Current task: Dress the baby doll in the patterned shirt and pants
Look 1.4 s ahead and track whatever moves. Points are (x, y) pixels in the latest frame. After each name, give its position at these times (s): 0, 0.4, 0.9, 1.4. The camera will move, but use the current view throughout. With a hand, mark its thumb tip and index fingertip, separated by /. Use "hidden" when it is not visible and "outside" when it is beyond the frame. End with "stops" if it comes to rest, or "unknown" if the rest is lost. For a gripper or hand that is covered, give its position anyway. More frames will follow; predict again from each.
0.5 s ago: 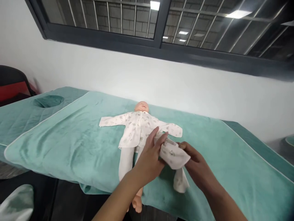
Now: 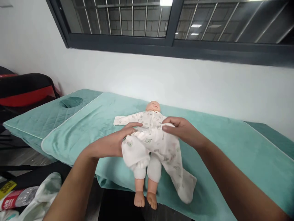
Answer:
white patterned baby pants: (156, 150) (145, 159) (145, 159) (148, 162)
left hand: (138, 155)/(147, 132) (147, 110)/(146, 116) (147, 119)/(152, 117) (144, 128)/(152, 126)
right hand: (162, 128)/(161, 130) (147, 117)/(145, 123) (154, 158)/(143, 151) (151, 155)/(141, 149)

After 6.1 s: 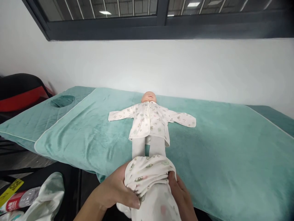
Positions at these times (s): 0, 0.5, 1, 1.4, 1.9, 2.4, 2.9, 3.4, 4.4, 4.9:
white patterned baby pants: (151, 187) (160, 192) (155, 176) (152, 160) (144, 161) (141, 159) (142, 161) (144, 159) (144, 163) (144, 177)
left hand: (138, 210)/(149, 161) (151, 201)/(153, 172) (150, 149)/(151, 145) (151, 137)/(151, 133) (134, 134)/(134, 133) (143, 141)/(143, 138) (142, 143)/(146, 143) (145, 153)/(148, 142) (139, 142)/(144, 138) (135, 164)/(136, 160)

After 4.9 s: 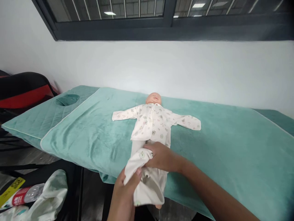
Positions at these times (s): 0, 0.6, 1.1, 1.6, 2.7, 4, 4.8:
white patterned baby pants: (148, 178) (143, 187) (146, 171) (145, 161) (145, 161) (149, 167) (149, 161)
white patterned baby shirt: (153, 123) (153, 123) (153, 123) (153, 123) hidden (181, 115) (181, 115)
baby doll: (150, 141) (149, 142) (149, 142) (149, 141) (152, 133) stops
left hand: (140, 166)/(140, 161) (132, 184)/(132, 181) (132, 167)/(130, 166) (130, 136)/(130, 140) (114, 127)/(113, 125) (135, 146)/(142, 142) (129, 134)/(126, 137)
right hand: (142, 162)/(144, 158) (147, 170)/(147, 167) (146, 171)/(147, 161) (148, 152)/(145, 146) unknown

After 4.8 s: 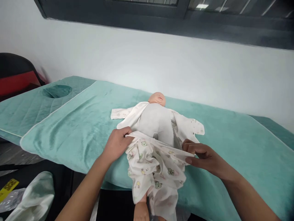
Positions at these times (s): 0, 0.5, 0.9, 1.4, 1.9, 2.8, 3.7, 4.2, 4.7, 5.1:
white patterned baby pants: (154, 169) (154, 165) (153, 151) (154, 152) (154, 152) (154, 152) (154, 146) (155, 145) (156, 148) (154, 150)
left hand: (131, 136)/(128, 140) (141, 132)/(145, 125) (145, 113)/(143, 115) (150, 121)/(152, 123) (147, 123)/(148, 122) (144, 120)/(142, 119) (146, 107)/(147, 112) (147, 111)/(144, 117) (147, 115)/(141, 123) (146, 115)/(142, 119)
right hand: (188, 157)/(198, 163) (171, 135)/(172, 138) (169, 115)/(172, 121) (170, 126)/(169, 122) (171, 130)/(169, 124) (174, 125)/(174, 124) (174, 111)/(173, 117) (180, 112)/(179, 118) (181, 113)/(179, 119) (180, 114)/(181, 123)

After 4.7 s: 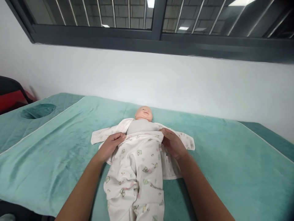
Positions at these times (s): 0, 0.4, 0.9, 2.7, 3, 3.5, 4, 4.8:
white patterned baby pants: (137, 174) (136, 177) (135, 175) (140, 177) (139, 174) (138, 172) (141, 168) (140, 166)
left hand: (126, 135)/(121, 144) (125, 134)/(122, 138) (128, 138)/(124, 142) (131, 143)/(129, 141) (126, 138)/(127, 135) (127, 129)/(130, 132) (128, 125)/(129, 127) (127, 140)/(128, 131)
right hand: (162, 130)/(162, 136) (161, 131)/(165, 140) (160, 150)/(164, 149) unknown

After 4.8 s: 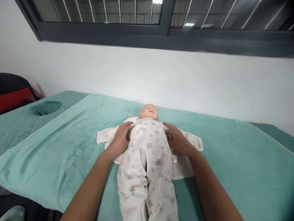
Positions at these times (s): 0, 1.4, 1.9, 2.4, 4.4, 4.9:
white patterned baby pants: (147, 166) (147, 165) (145, 168) (143, 175) (144, 182) (143, 191)
baby doll: (148, 147) (148, 145) (147, 147) (146, 158) stops
right hand: (165, 140)/(163, 138) (161, 136)/(157, 133) (159, 137)/(156, 138) (168, 143)/(166, 139) outside unknown

